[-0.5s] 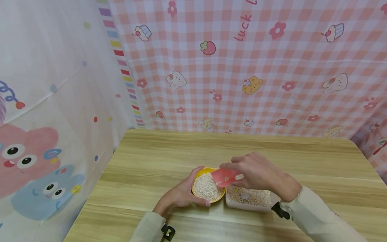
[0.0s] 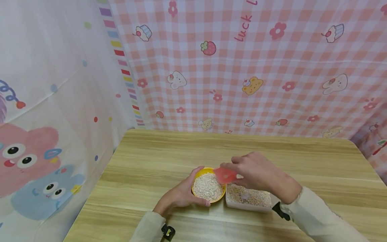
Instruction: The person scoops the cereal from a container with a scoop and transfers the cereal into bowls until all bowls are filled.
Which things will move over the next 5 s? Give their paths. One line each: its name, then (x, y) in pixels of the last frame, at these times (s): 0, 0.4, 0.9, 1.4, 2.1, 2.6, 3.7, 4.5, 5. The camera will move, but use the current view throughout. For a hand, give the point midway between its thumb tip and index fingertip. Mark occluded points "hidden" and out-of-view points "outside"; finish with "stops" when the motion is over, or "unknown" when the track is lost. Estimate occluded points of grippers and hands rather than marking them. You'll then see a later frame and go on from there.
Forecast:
pink plastic scoop: (227, 175) (230, 172) (248, 173) (258, 182) (257, 184) (253, 183) (246, 183) (246, 191) (248, 188)
left hand: (206, 180) (206, 180) (205, 180) (205, 180) (209, 172) (225, 182) (229, 183) stops
right hand: (225, 174) (229, 171) (245, 172) (254, 179) (254, 181) (252, 180) (242, 181) (241, 188) (243, 185)

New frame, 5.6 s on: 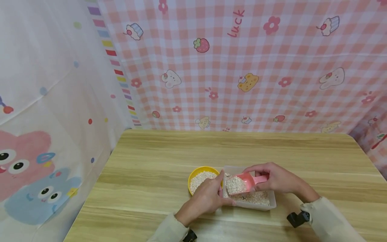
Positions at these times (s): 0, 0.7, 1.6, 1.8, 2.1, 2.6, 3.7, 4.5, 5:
pink plastic scoop: (245, 183) (245, 180) (245, 179) (244, 179) (245, 179) (245, 179) (245, 175) (242, 171) (232, 169)
left hand: (227, 182) (225, 182) (199, 173) (197, 173) (197, 177) (200, 179) (202, 178) stops
right hand: (245, 178) (246, 176) (246, 174) (246, 175) (245, 174) (245, 174) (245, 172) (243, 168) (233, 166)

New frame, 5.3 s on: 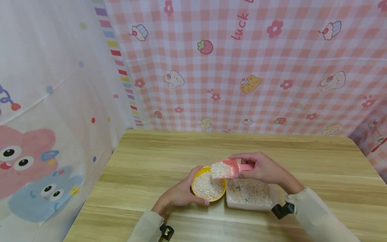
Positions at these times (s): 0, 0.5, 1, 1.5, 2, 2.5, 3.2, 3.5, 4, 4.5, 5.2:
pink plastic scoop: (229, 169) (225, 168) (222, 169) (221, 170) (219, 172) (218, 170) (220, 169) (221, 169) (222, 167) (224, 167) (233, 167)
right hand: (230, 166) (225, 165) (221, 166) (219, 166) (216, 168) (216, 166) (217, 167) (217, 166) (219, 165) (221, 166) (231, 167)

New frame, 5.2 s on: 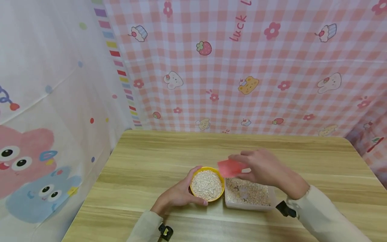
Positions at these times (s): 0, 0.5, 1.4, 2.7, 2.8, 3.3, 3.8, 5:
pink plastic scoop: (232, 167) (250, 179) (255, 191) (251, 194) (249, 194) (243, 194) (241, 186) (243, 188)
left hand: (203, 179) (203, 180) (202, 179) (228, 184) stops
right hand: (230, 167) (249, 176) (254, 188) (248, 192) (246, 191) (239, 192) (240, 184) (241, 184)

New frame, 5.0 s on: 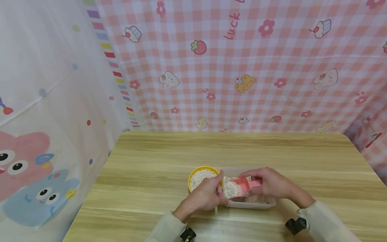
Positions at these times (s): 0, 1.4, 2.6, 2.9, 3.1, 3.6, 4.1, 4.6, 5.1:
pink plastic scoop: (241, 186) (244, 182) (243, 179) (244, 179) (243, 179) (244, 179) (243, 179) (242, 177) (238, 173)
left hand: (224, 182) (225, 182) (197, 171) (193, 170) (193, 172) (199, 177) stops
right hand: (239, 183) (244, 177) (244, 176) (244, 175) (244, 175) (244, 175) (244, 175) (243, 174) (237, 169)

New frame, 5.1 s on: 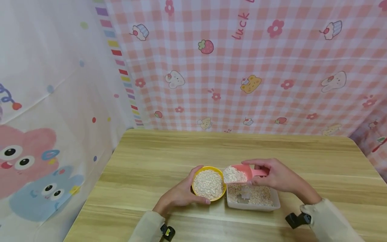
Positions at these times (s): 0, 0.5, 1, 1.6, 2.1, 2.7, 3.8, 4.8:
pink plastic scoop: (242, 174) (237, 173) (234, 173) (232, 175) (232, 176) (224, 179) (224, 173) (230, 172)
right hand: (242, 170) (235, 170) (232, 171) (232, 171) (230, 172) (222, 176) (222, 171) (228, 170)

